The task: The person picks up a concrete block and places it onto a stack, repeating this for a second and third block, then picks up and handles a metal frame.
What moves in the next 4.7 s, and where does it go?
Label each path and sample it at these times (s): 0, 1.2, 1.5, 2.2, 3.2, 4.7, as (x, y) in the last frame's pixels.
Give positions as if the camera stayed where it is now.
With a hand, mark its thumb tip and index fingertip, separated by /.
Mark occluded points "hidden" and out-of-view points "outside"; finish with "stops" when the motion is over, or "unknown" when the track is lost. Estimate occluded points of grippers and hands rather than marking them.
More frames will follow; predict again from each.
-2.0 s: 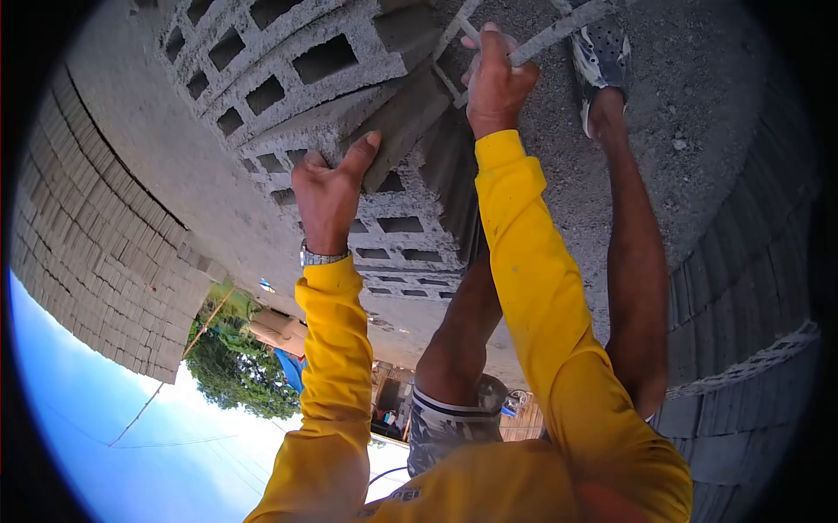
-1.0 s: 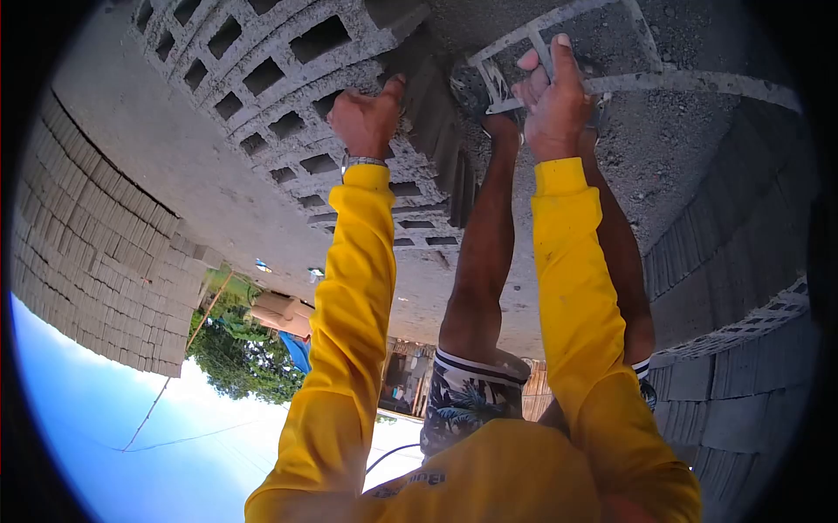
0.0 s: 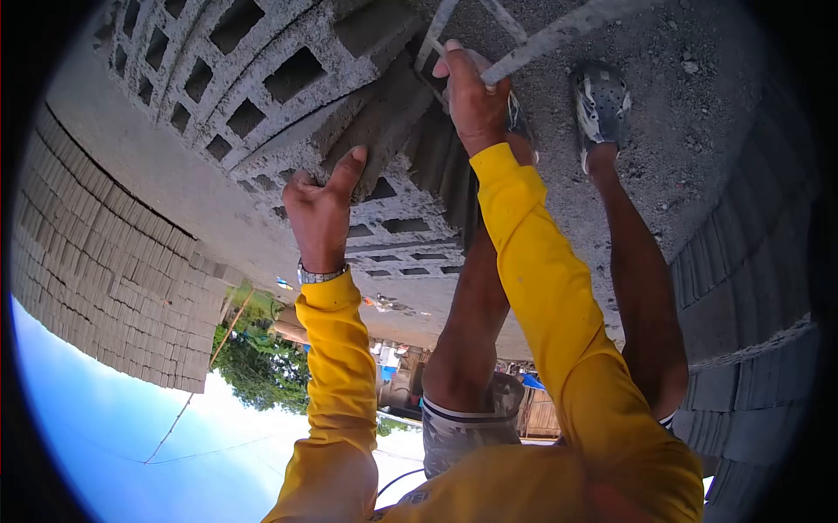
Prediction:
ladder-shaped metal frame: (524, 26) (703, 158) (625, 137) (575, 143) (586, 201) (641, 248)
gray hollow concrete block: (321, 144) (288, 161) stops
gray hollow concrete block: (360, 194) (324, 210) (363, 196) (360, 188) (328, 201) (328, 201)
gray hollow concrete block: (367, 229) (367, 229) (367, 229) (367, 229) (384, 214) (354, 231)
gray hollow concrete block: (382, 258) (382, 258) (382, 258) (382, 258) (382, 258) (420, 262)
left hand: (357, 152)/(324, 195) (431, 175)/(389, 187) (408, 205)/(392, 216) (405, 211)/(385, 221) (425, 246)/(404, 272) (458, 261)/(436, 259)
right hand: (453, 46)/(442, 70) (652, 155)/(625, 173) (562, 142)/(543, 158) (513, 137)/(499, 147) (543, 185)/(523, 195) (608, 255)/(593, 258)

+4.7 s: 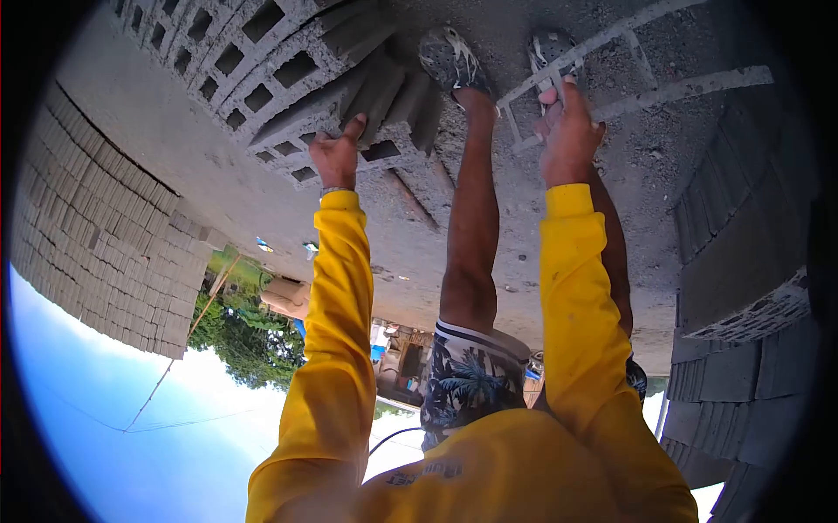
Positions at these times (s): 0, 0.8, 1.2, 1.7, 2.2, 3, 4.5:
ladder-shaped metal frame: (615, 72) (608, 62) (509, 46) (490, 51) (491, 51) (496, 48) (524, 77)
left hand: (362, 114)/(345, 125) (347, 132)/(327, 153) (346, 134)/(323, 161) (345, 135)/(327, 160) (345, 134)/(324, 162) (347, 133)/(323, 161) (408, 162)/(400, 165)
right hand: (566, 80)/(548, 96) (547, 64)/(526, 84) (448, 36)/(436, 57) (427, 35)/(416, 53) (417, 45)/(410, 59) (426, 41)/(420, 60) (473, 74)/(464, 89)

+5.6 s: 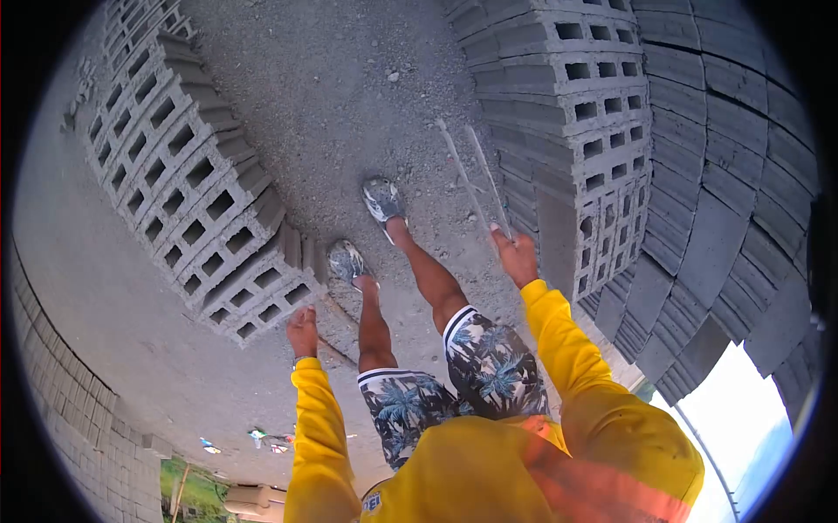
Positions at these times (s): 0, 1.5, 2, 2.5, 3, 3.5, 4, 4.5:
gray hollow concrete block: (115, 97) (115, 97) (119, 91) (116, 42) hidden hidden hidden hidden
left hand: (311, 307)/(308, 308) (115, 110)/(115, 122) (136, 76)/(125, 94) (112, 53)/(110, 67) unknown
right hand: (493, 228)/(502, 244) (499, 24)/(515, 55) outside unknown

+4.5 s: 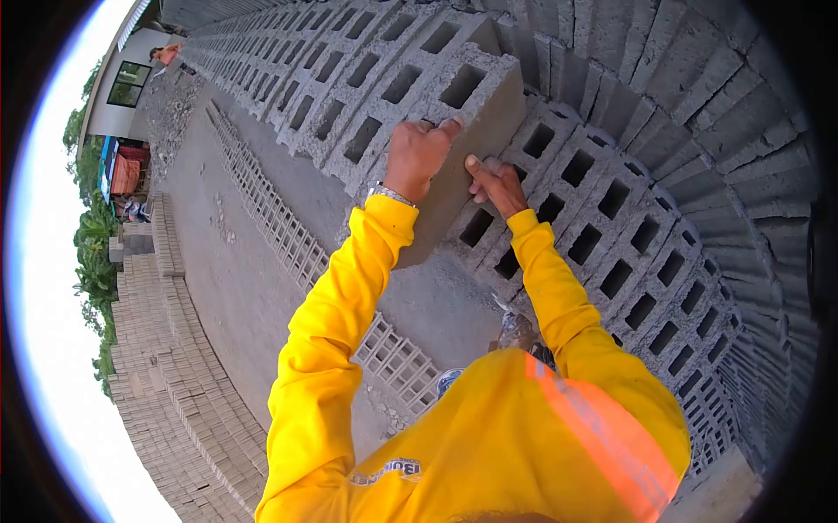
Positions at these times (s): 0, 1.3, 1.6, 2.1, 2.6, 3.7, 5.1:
gray hollow concrete block: (458, 137) (450, 125) (446, 119) stops
gray hollow concrete block: (484, 476) (484, 476) (484, 476) (484, 476) (482, 471) (432, 392) (465, 200)
left hand: (453, 126)/(439, 140) (382, 216)/(390, 207) (441, 358)/(439, 361) (494, 477)/(497, 479) (491, 467)/(487, 469) (419, 434)/(425, 434) (431, 294)/(420, 277)
right hand: (471, 158)/(475, 179) (482, 129)/(489, 143) (466, 235)/(478, 237) (492, 453)/(500, 445) (526, 443)/(532, 440) (469, 432)/(469, 402) (490, 228)/(517, 219)

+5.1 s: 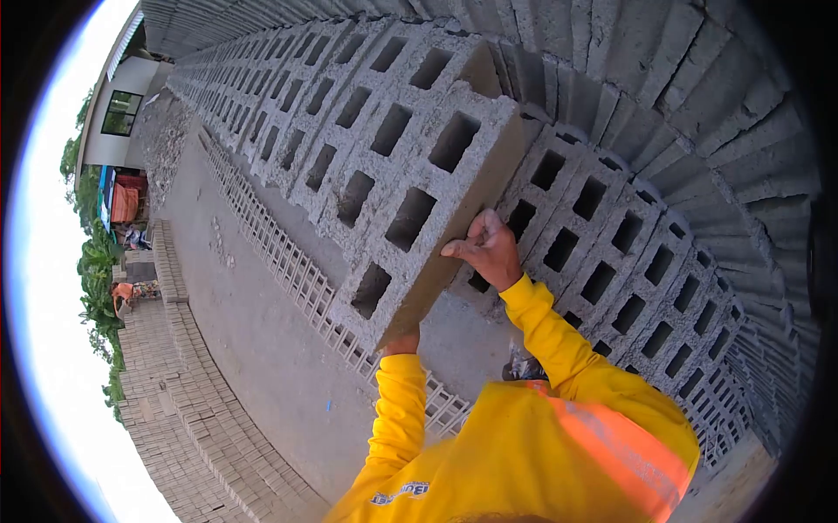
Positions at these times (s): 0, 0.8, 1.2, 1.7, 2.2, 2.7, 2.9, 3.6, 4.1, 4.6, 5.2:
gray hollow concrete block: (429, 216) (438, 154) stops
gray hollow concrete block: (507, 485) (507, 485) (507, 485) (507, 485) (503, 481) (484, 465) (468, 441) (505, 261) (481, 251) (485, 232) (510, 160)
left hand: (411, 310)/(400, 294) (402, 311)/(413, 298) (474, 472)/(483, 470) (516, 487)/(509, 491) (510, 479)/(507, 481) (483, 476)/(482, 477) (455, 471)/(457, 479) (472, 288)/(479, 315) (345, 385)/(345, 353) (421, 325)/(424, 302) (426, 327)/(443, 307)
right hand: (447, 245)/(479, 232) (485, 222)/(498, 220) (483, 440)/(491, 434) (536, 472)/(540, 467) (545, 472)/(551, 465) (533, 464)/(542, 454) (507, 461)/(514, 441) (491, 333)/(526, 310) (513, 275)/(532, 274) (523, 256)/(544, 257) (548, 236)/(554, 238)

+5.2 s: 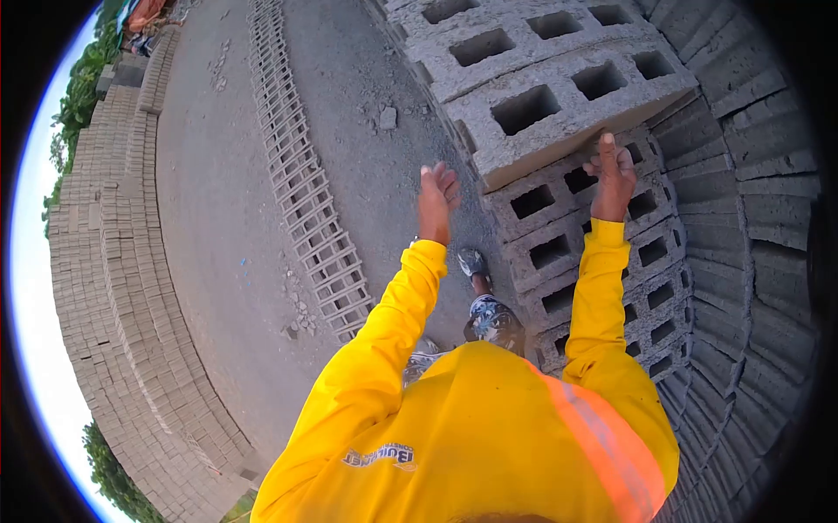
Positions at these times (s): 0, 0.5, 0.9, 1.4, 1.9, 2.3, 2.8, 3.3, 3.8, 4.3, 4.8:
gray hollow concrete block: (387, 427) (387, 427) (387, 427) (393, 418) (401, 398) (431, 328) (585, 204) (585, 198) (551, 176) (613, 160) (613, 180)
left hand: (426, 170)/(447, 167) (377, 407)/(384, 408) (397, 429)/(390, 431) (402, 418)/(396, 420) (392, 410)/(390, 410) (386, 376)/(388, 387) (570, 198)/(552, 196) (546, 231)/(509, 172) (449, 233)/(453, 214) (493, 230)/(492, 211) (405, 353)/(405, 354)
right hand: (608, 137)/(602, 149) (524, 360)/(547, 343) (559, 328)/(583, 309) (535, 341)/(565, 324) (522, 365)/(541, 354) (534, 374)/(560, 353) (547, 376)/(569, 353) (591, 280)/(630, 255) (585, 225)/(638, 201) (635, 194)/(672, 178) (559, 364)/(587, 348)

